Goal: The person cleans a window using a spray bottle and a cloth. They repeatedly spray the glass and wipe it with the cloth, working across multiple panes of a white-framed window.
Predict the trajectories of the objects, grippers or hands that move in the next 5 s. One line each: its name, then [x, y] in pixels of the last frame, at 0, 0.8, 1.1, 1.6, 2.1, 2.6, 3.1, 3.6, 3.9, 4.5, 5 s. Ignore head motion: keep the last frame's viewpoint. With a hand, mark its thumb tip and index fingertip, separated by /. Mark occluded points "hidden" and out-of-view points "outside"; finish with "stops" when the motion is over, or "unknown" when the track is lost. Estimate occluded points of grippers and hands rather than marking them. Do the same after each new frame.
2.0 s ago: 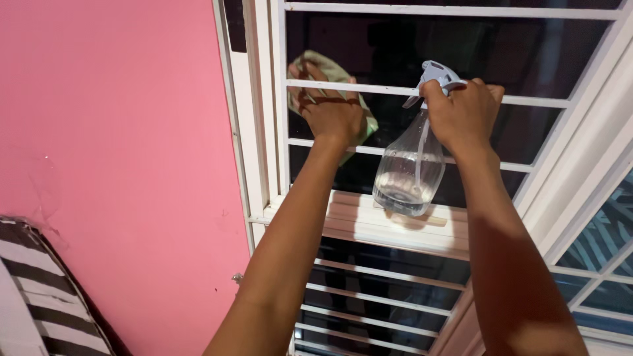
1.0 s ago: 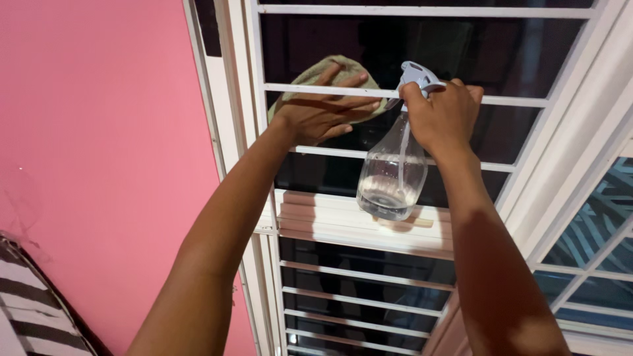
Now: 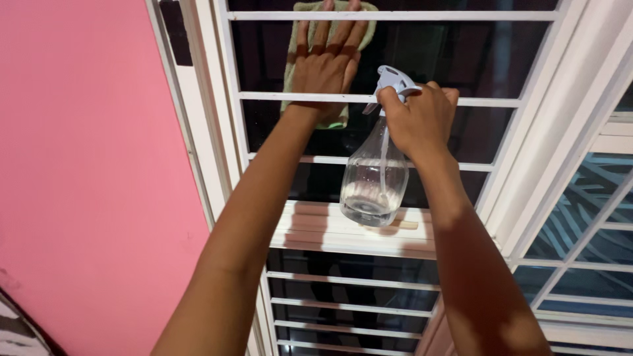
light green cloth: [324, 54] [279, 76] [284, 90] [284, 102] [279, 63] [275, 65] [273, 76] [307, 71] [288, 76] [292, 72] [302, 77]
left hand: [357, 54]/[365, 12] [294, 64]/[275, 28] [291, 70]/[256, 48] [305, 80]/[260, 68] [304, 62]/[292, 25] [298, 61]/[282, 22] [286, 60]/[266, 24] [324, 70]/[324, 31] [306, 60]/[299, 21] [311, 61]/[308, 23] [312, 71]/[308, 32]

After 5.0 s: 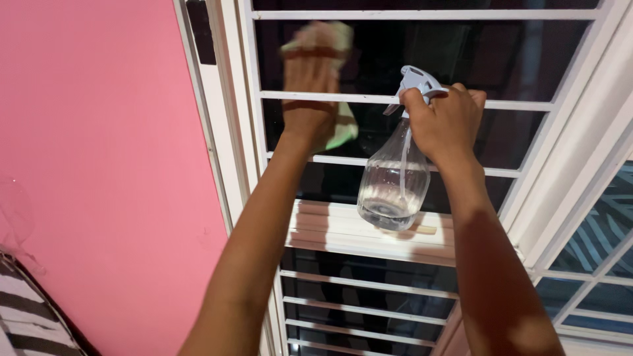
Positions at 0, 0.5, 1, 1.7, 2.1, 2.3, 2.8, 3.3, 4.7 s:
light green cloth: [320, 79] [361, 105] [310, 81] [324, 84] [318, 78] [299, 85] [288, 122] [326, 128] [301, 79]
left hand: [331, 74]/[328, 35] [368, 137]/[403, 119] [327, 74]/[323, 36] [338, 88]/[343, 54] [327, 102]/[320, 60] [305, 63]/[276, 35] [303, 113]/[299, 122] [301, 106]/[308, 113] [304, 76]/[297, 42]

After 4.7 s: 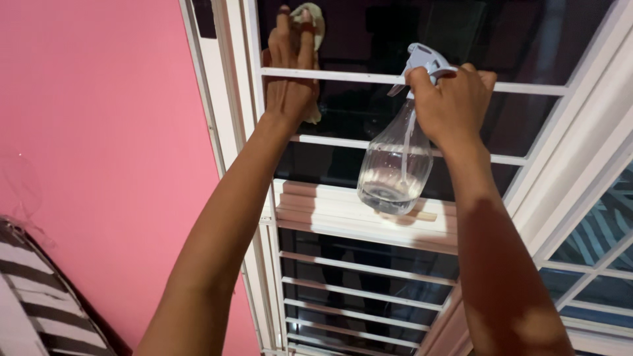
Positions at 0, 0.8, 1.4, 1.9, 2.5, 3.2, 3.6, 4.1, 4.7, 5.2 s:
light green cloth: [307, 54] [344, 57] [336, 69] [349, 45] [298, 67] [328, 108] [322, 121] [312, 113] [319, 113] [331, 105]
left hand: [310, 52]/[304, 14] [345, 70]/[356, 30] [322, 87]/[361, 61] [361, 68]/[372, 35] [320, 59]/[284, 34] [299, 74]/[305, 79] [304, 84]/[306, 89] [284, 86]/[292, 92] [310, 103]/[304, 101] [322, 88]/[329, 84]

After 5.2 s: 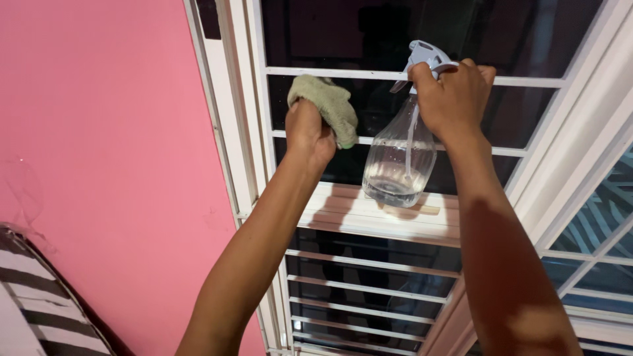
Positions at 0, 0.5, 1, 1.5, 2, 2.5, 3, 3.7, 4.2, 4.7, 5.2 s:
light green cloth: [328, 105] [298, 91] [336, 44] [347, 71] [368, 87] [323, 56] [307, 61] [315, 55] [303, 53] [334, 57] [361, 86]
left hand: [319, 88]/[326, 84] [301, 92]/[315, 86] [351, 69]/[353, 38] [355, 100]/[374, 73] [365, 106]/[387, 74] [340, 71]/[337, 35] [319, 50]/[304, 16] [328, 56]/[319, 22] [314, 53]/[301, 28] [334, 67]/[332, 41] [356, 89]/[381, 71]

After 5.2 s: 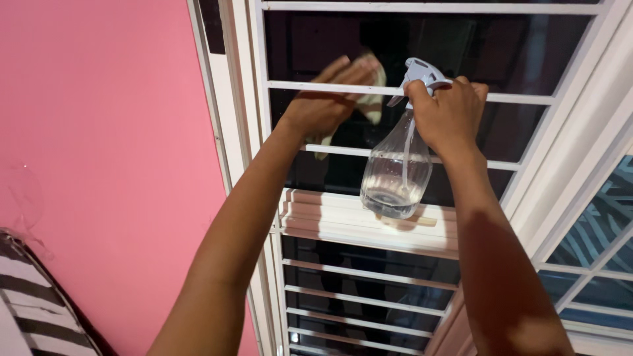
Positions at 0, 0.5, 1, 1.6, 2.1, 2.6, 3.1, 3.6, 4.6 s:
light green cloth: [356, 97] [354, 97] [344, 84] [332, 71] [350, 56] [344, 61] [341, 83] [340, 94] [324, 89]
clear spray bottle with pale blue trigger: [400, 153] [402, 156] [397, 155] [405, 154] [420, 154] [418, 156] [422, 153] [422, 153] [453, 151]
left hand: [350, 100]/[375, 83] [354, 100]/[370, 69] [342, 96]/[356, 63] [331, 79]/[333, 43] [343, 70]/[370, 43] [338, 72]/[362, 33] [330, 84]/[358, 54] [322, 101]/[364, 73] [317, 82]/[322, 48]
right hand: [411, 85]/[422, 113] [412, 87]/[424, 115] [413, 88]/[424, 103] [418, 87]/[429, 109] [433, 81]/[441, 109] [433, 80]/[440, 108] [438, 78]/[442, 107] [437, 78]/[440, 105] [471, 85]/[454, 86]

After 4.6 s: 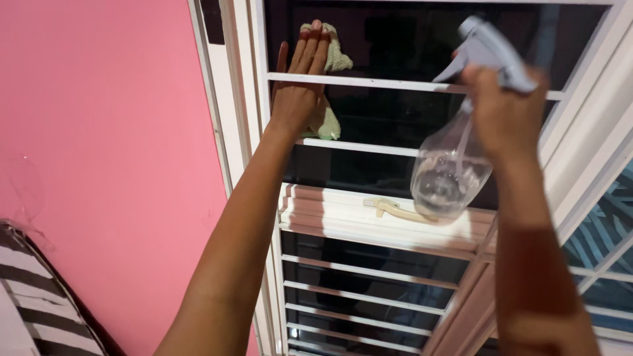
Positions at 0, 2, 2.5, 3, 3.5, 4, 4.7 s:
light green cloth: [324, 74] [322, 93] [343, 74] [347, 71] [366, 84] [383, 110] [276, 154]
clear spray bottle with pale blue trigger: [457, 143] [429, 196] [428, 197] [413, 189] [408, 189] [407, 190] [401, 189]
left hand: [318, 67]/[323, 30] [323, 81]/[342, 55] [331, 73]/[362, 46] [325, 78]/[363, 53] [344, 97]/[388, 68] [348, 133]/[407, 111] [252, 156]/[249, 145]
right hand: [480, 73]/[462, 75] [428, 131]/[409, 131] [428, 132]/[407, 130] [417, 125]/[416, 123] [407, 129]/[410, 131] [405, 132]/[411, 131] [400, 133]/[408, 136]

